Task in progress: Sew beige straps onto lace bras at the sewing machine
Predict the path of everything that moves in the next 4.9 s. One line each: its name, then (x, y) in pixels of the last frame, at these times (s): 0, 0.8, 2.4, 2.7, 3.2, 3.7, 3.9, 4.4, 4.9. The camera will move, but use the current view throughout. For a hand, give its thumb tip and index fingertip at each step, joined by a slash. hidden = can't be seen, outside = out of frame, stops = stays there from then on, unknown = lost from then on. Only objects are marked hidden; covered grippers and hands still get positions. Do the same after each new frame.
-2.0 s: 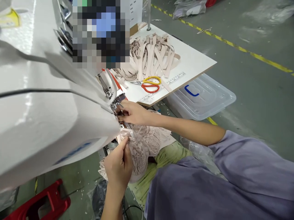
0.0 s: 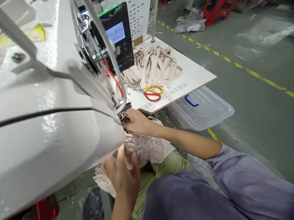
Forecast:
beige lace bra: (145, 150) (137, 159) (146, 164) (147, 162) (148, 166) (145, 166) (146, 162) (146, 158) (144, 159)
left hand: (132, 153)/(123, 143) (116, 154)/(112, 169) (111, 167)/(113, 162) (134, 166)/(137, 159) (139, 171)/(143, 173) (137, 179)/(140, 178) (137, 181)/(140, 179) (133, 169)/(135, 169) (134, 172)/(136, 172)
right hand: (122, 123)/(121, 122) (121, 125)/(120, 123) (194, 94)/(202, 103) (149, 162)/(150, 158) (146, 170)/(145, 169) (149, 189)/(147, 191) (149, 186)/(148, 191) (141, 179)/(137, 180) (142, 181)/(138, 183)

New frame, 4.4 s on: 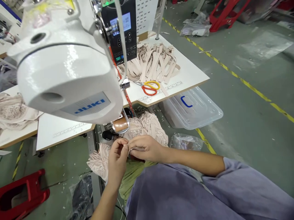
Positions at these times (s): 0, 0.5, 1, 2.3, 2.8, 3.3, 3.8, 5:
beige lace bra: (137, 136) (135, 136) (139, 145) (136, 136) (131, 138) (134, 135) (136, 130) (136, 130)
left hand: (125, 144)/(126, 145) (125, 146)/(127, 147) (128, 147)/(130, 145) (114, 136)/(120, 128) (112, 135)/(119, 127) (115, 136)/(120, 126) (118, 130)/(120, 125) (118, 131)/(120, 126)
right hand: (131, 151)/(128, 152) (132, 151)/(128, 153) (134, 137)/(133, 140) (123, 124)/(130, 126) (126, 125)/(121, 125) (130, 125)/(124, 115) (125, 116)/(117, 114) (127, 115)/(119, 110)

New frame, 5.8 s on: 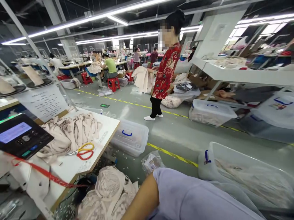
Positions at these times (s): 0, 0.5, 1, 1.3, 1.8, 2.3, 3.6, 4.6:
red and yellow scissors: (83, 151) (83, 151) (83, 151) (83, 151) (90, 185) outside outside (78, 160)

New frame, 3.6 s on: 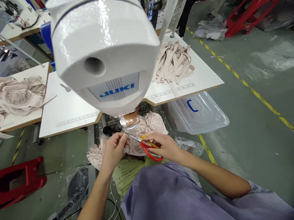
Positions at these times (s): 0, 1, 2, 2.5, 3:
beige lace bra: (137, 145) (150, 147) (147, 124) (147, 125) (138, 131)
red and yellow scissors: (147, 145) (160, 81) (160, 81) (160, 81) hidden
left hand: (125, 135)/(127, 141) (142, 138)/(139, 143) (128, 123)/(128, 118) (127, 124)/(127, 120) (120, 126)/(122, 123)
right hand: (147, 148)/(143, 140) (150, 153)/(143, 142) (130, 102)/(128, 101) (128, 101)/(129, 102) (127, 108)/(128, 109)

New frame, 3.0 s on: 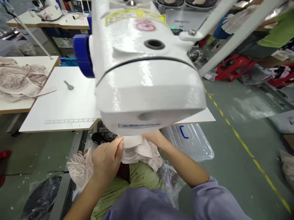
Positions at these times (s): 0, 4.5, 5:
beige lace bra: (138, 152) hidden (137, 193)

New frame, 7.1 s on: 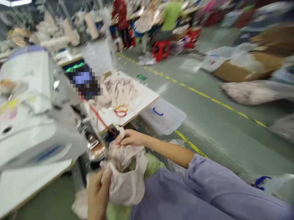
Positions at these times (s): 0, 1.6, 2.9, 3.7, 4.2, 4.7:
beige lace bra: (126, 177) (120, 174) (106, 167) (107, 164) (109, 162) (109, 160)
beige strap: (120, 132) (114, 162) hidden hidden hidden hidden
left hand: (111, 167)/(114, 170) (113, 174)/(116, 178) (95, 162)/(100, 155) (94, 160)/(97, 152) (95, 160)/(99, 154) (94, 163)/(96, 157)

